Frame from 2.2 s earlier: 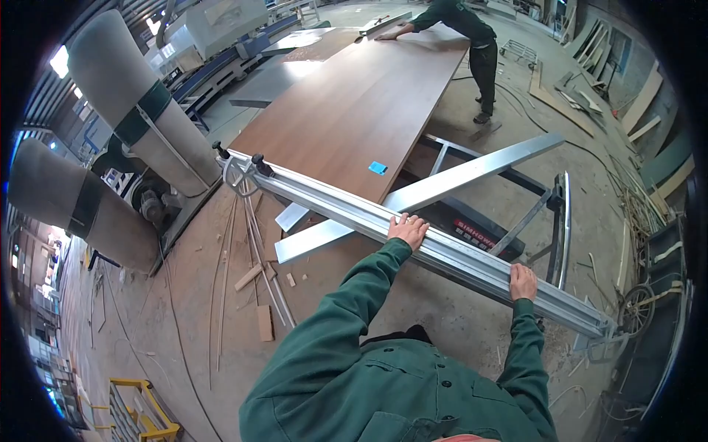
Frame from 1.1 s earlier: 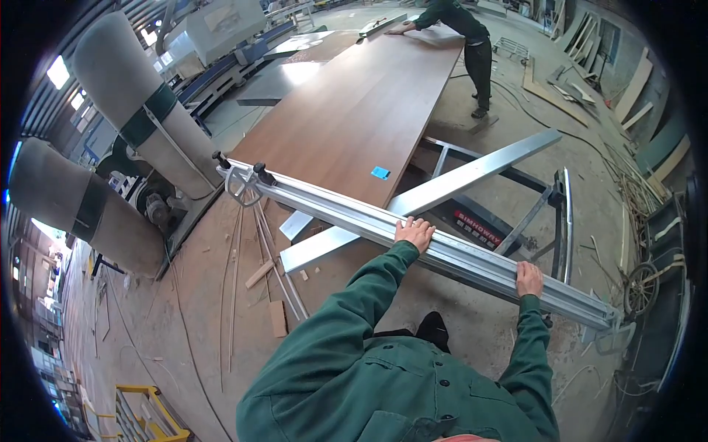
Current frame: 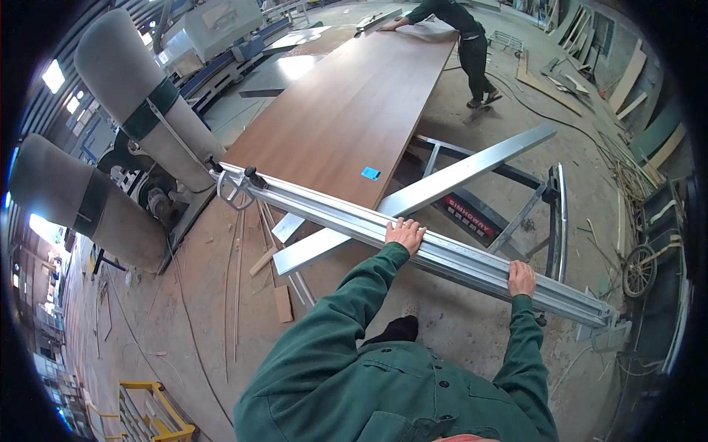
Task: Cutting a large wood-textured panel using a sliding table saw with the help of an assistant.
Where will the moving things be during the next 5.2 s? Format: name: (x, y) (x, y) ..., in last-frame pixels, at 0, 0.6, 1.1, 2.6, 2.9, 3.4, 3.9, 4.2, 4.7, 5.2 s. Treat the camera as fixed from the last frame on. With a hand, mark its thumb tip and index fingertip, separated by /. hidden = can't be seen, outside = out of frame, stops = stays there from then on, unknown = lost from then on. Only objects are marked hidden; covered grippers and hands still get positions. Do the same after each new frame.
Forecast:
large wood-textured panel: (344, 107) (322, 137) (303, 161) (265, 205) (258, 215) (243, 238) (233, 261) (223, 279) (210, 304) (201, 330)
sliding saw carriage with aluminium fence: (386, 233) (368, 269) (355, 295) (325, 341) (320, 348) (310, 366) (303, 384) (296, 395) (285, 410) (277, 425)
left hand: (424, 231)/(417, 227) (406, 270)/(401, 264) (392, 297)/(387, 290) (365, 349)/(361, 340) (358, 360)/(355, 350) (346, 380)/(344, 369) (337, 397)/(334, 387) (328, 408)/(327, 399) (316, 426)/(315, 417) outside/(304, 433)
right hand: (513, 264)/(514, 265) (502, 304)/(503, 303) unknown

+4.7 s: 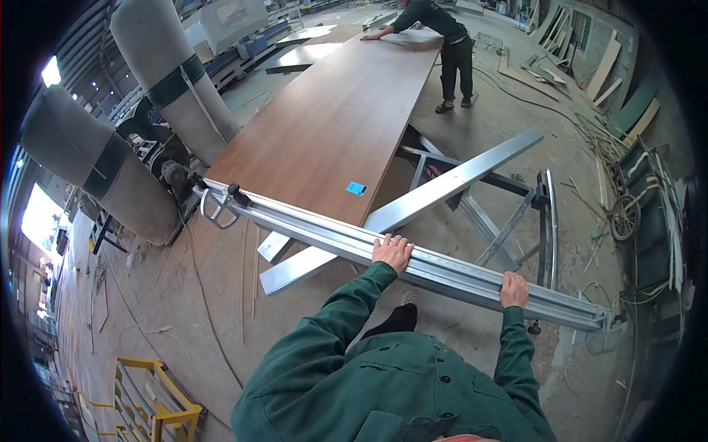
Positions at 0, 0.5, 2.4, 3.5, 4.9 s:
large wood-textured panel: (332, 117) (322, 132) (255, 200) (272, 184) (246, 218)
sliding saw carriage with aluminium fence: (373, 249) (363, 271) (305, 393) (282, 366) (306, 386)
left hand: (411, 249)/(405, 245) (403, 273)/(397, 268) (197, 236)/(190, 238) (174, 218)/(169, 224) (147, 248)/(148, 257)
right hand: (507, 276)/(508, 276) (503, 301)/(504, 299) (327, 389)/(334, 388) (302, 365)/(305, 363) (323, 387)/(320, 380)

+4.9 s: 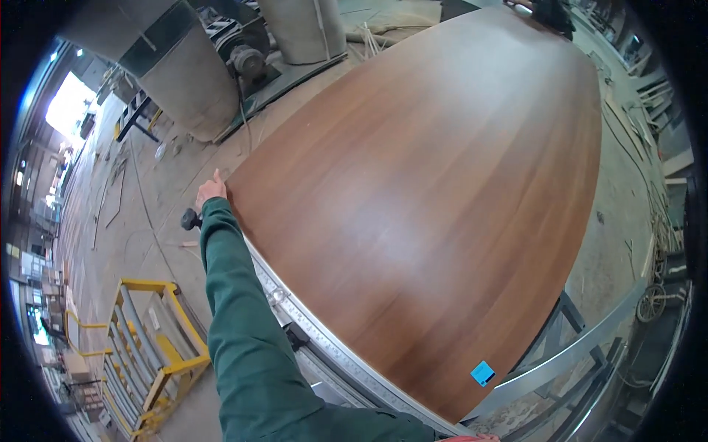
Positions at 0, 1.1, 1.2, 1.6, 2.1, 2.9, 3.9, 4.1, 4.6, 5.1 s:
large wood-textured panel: (431, 177) (485, 158) (486, 159) (491, 160) stops
left hand: (218, 169)/(215, 184) (265, 146)/(258, 158) (265, 146)/(258, 158) (273, 145)/(264, 156) (270, 146)/(259, 155) stops

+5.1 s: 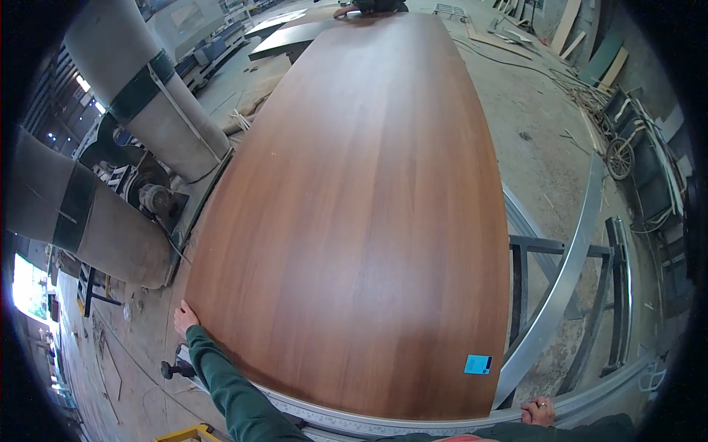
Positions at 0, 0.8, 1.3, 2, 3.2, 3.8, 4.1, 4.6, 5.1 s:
large wood-textured panel: (367, 186) (368, 186) (368, 188) (367, 190) (368, 193) (373, 180) (389, 177) (519, 216) (579, 309)
sliding saw carriage with aluminium fence: (490, 423) (491, 422) (492, 423) (491, 422) (490, 416) (500, 422) (508, 429) outside outside
left hand: (182, 301)/(181, 310) (184, 301)/(183, 311) (184, 301)/(183, 311) (183, 304)/(182, 313) (186, 298)/(184, 307) (189, 308)/(181, 310) (229, 325)/(216, 332) (490, 413)/(470, 403) (509, 438)/(500, 438)
right hand: (524, 415)/(527, 410) (527, 413)/(527, 408) (525, 413)/(527, 408) (524, 412)/(526, 408) (522, 410)/(524, 404) (532, 415)/(535, 410) (540, 418)/(543, 415) (555, 435)/(557, 430) (555, 439)/(556, 433)

